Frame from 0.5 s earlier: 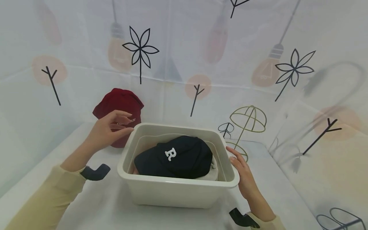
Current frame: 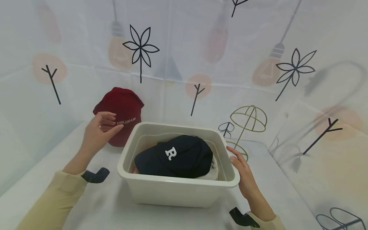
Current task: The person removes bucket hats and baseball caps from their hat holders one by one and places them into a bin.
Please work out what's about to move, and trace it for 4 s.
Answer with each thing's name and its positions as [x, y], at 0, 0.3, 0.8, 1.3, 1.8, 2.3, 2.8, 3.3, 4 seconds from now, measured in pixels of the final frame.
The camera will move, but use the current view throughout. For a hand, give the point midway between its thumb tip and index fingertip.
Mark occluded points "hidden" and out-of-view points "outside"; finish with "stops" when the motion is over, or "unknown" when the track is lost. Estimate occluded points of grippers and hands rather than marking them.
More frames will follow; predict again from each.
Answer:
red Colorado baseball cap: [120, 115] [120, 115] [120, 115] [120, 115] [120, 115] [123, 115] [124, 114] [122, 113] [122, 107]
left hand: [122, 121] [118, 119] [115, 114] [116, 108] [116, 108] [113, 110] [111, 107] [108, 101] [110, 90]

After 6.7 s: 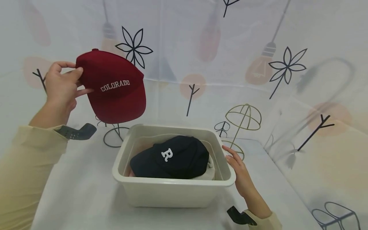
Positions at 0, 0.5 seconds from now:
red Colorado baseball cap: [113, 86] [124, 94]
left hand: [83, 64] [96, 71]

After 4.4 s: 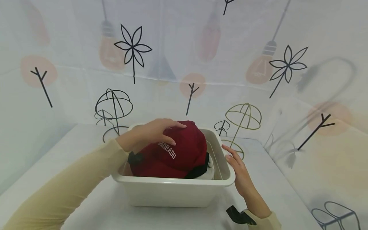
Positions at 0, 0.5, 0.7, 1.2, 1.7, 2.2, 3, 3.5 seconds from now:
red Colorado baseball cap: [173, 151] [174, 156] [175, 158] [176, 161] [175, 161] [174, 159] [170, 159] [170, 159]
left hand: [185, 136] [190, 147] [191, 152] [191, 163] [191, 162] [182, 153] [163, 141] [141, 129]

